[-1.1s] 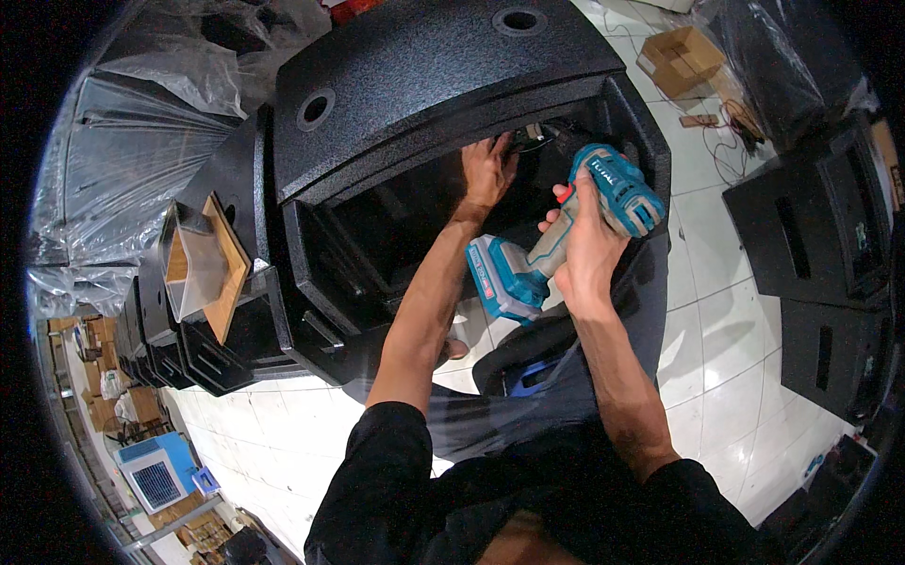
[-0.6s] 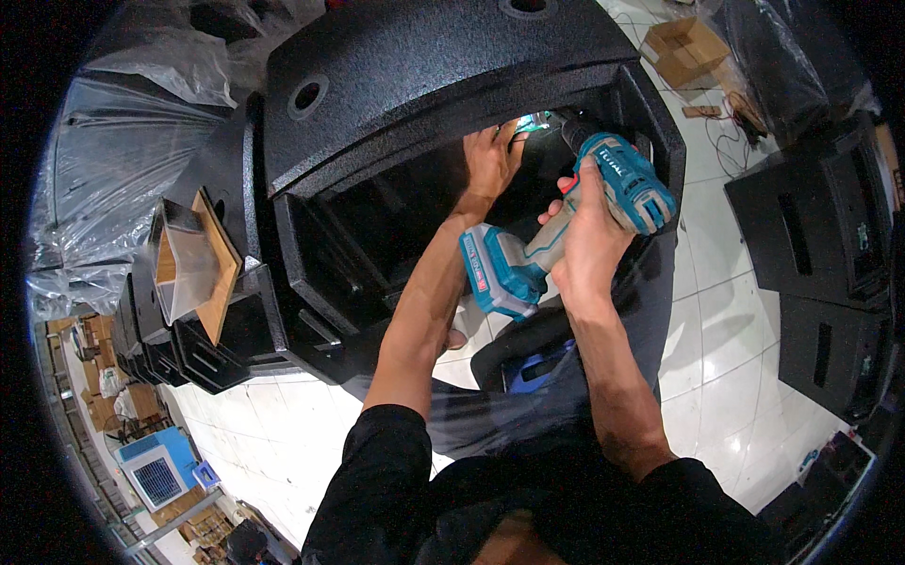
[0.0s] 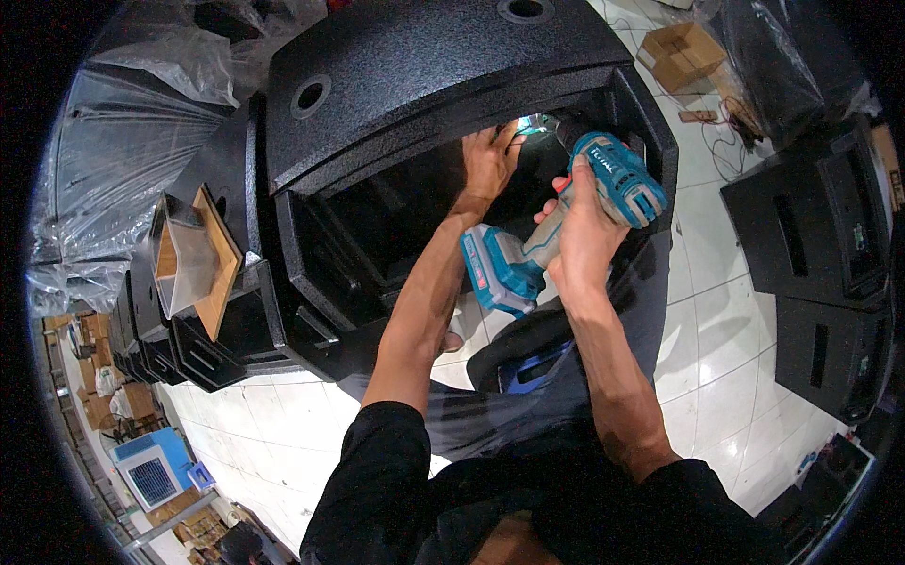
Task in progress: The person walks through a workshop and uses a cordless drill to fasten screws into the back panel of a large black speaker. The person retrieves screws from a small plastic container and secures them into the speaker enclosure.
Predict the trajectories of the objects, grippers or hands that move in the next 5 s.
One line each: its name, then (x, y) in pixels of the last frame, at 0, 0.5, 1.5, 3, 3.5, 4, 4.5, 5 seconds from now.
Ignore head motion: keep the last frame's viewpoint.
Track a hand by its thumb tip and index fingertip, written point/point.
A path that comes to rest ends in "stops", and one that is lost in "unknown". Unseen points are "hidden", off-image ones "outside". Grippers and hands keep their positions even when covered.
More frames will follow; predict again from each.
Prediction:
teal cordless drill: (577, 206) (578, 205) (576, 198) (640, 354) (639, 353) (629, 354) (621, 373) (621, 377)
left hand: (521, 142)/(517, 123) (518, 143)/(519, 121) (517, 143)/(517, 119) (499, 147)/(490, 123) (507, 147)/(492, 125) (204, 220)/(195, 216) (201, 232)/(200, 231) (175, 234)/(181, 228)
right hand: (582, 164)/(580, 168) (580, 161)/(579, 165) (576, 155)/(574, 163) (634, 348)/(631, 336) (633, 346)/(624, 341) (624, 350)/(622, 337) (614, 377)/(613, 366) (616, 374)/(610, 363)

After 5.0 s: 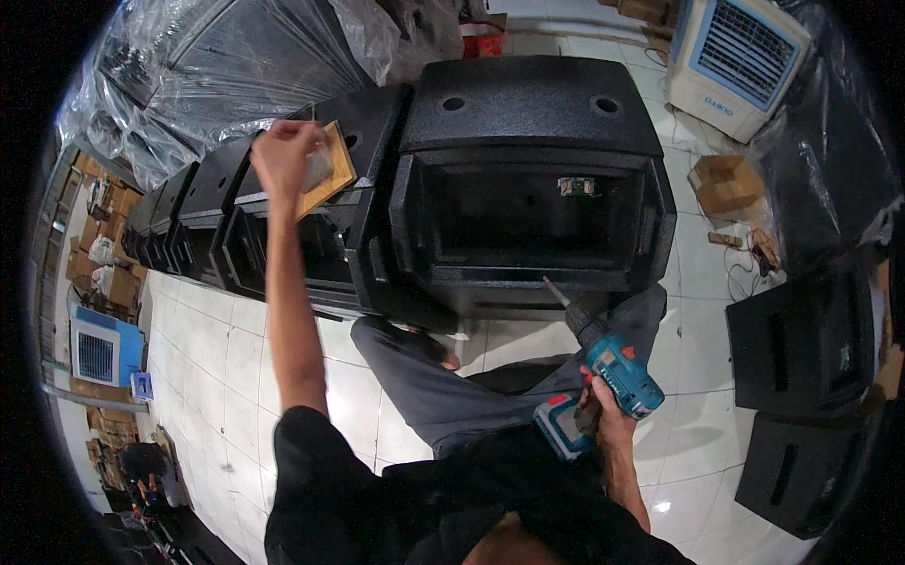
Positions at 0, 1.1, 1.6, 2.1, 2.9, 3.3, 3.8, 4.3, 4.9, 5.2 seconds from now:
teal cordless drill: (600, 384) (614, 361) (602, 310) (576, 264) (588, 268) (590, 262) (586, 252) (572, 253) stops
small screw: (317, 134) (534, 249) (561, 211) (563, 199) hidden hidden hidden hidden hidden hidden
left hand: (320, 130)/(323, 131) (521, 243)/(532, 242) (554, 210)/(566, 213) (553, 200)/(566, 202) (548, 205)/(566, 205) (549, 200)/(565, 200) (548, 195)/(563, 198) (533, 182)/(529, 165) (506, 160)/(522, 128) (505, 160)/(524, 129)
right hand: (596, 379)/(593, 371) (608, 367)/(601, 350) (588, 325)/(606, 290) (563, 276)/(579, 252) (573, 258)/(575, 267) (579, 250)/(581, 254) (582, 231)/(583, 231) (577, 226)/(575, 230) stops

